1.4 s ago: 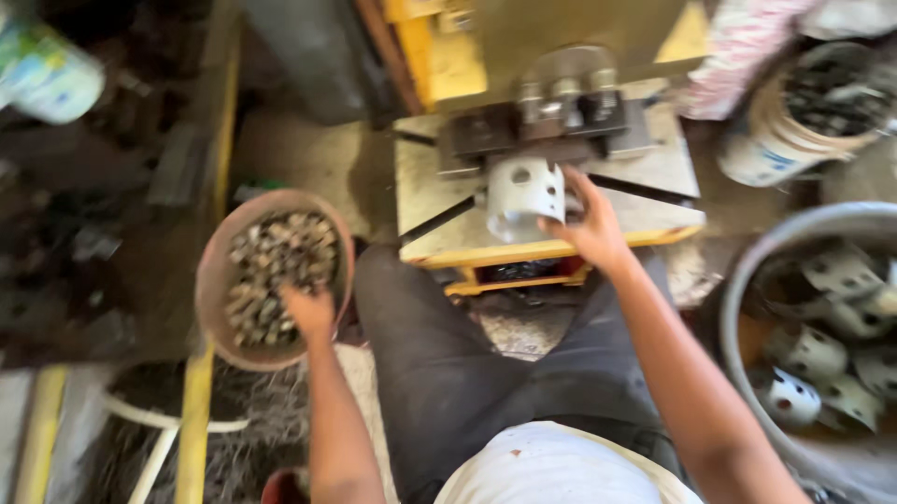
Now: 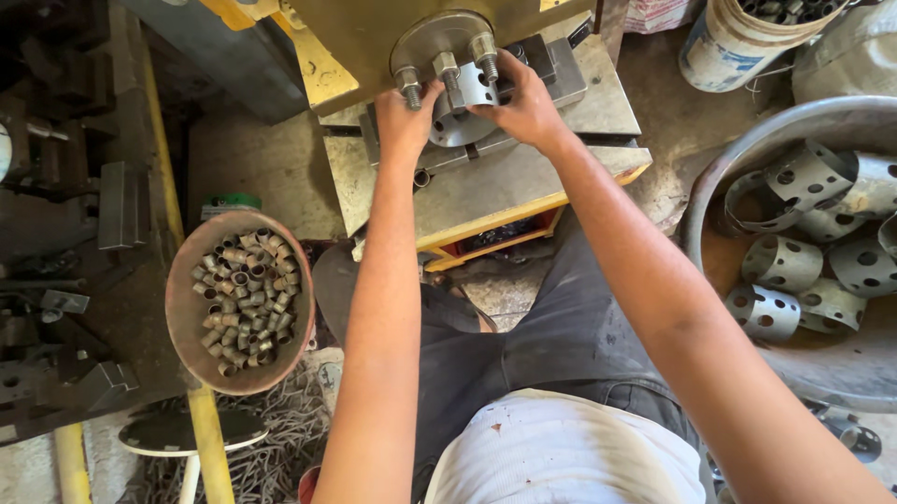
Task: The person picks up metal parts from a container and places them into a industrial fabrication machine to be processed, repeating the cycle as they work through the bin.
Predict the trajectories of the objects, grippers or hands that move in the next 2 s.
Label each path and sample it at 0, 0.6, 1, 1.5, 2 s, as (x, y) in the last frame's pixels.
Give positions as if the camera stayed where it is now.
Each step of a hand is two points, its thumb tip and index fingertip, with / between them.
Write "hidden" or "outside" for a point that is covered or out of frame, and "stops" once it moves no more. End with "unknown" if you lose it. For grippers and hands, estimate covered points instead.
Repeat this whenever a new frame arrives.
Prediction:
left hand: (441, 81)/(426, 92) (446, 79)/(425, 93) (451, 76)/(428, 94) (444, 85)/(429, 95) (399, 130)/(364, 78)

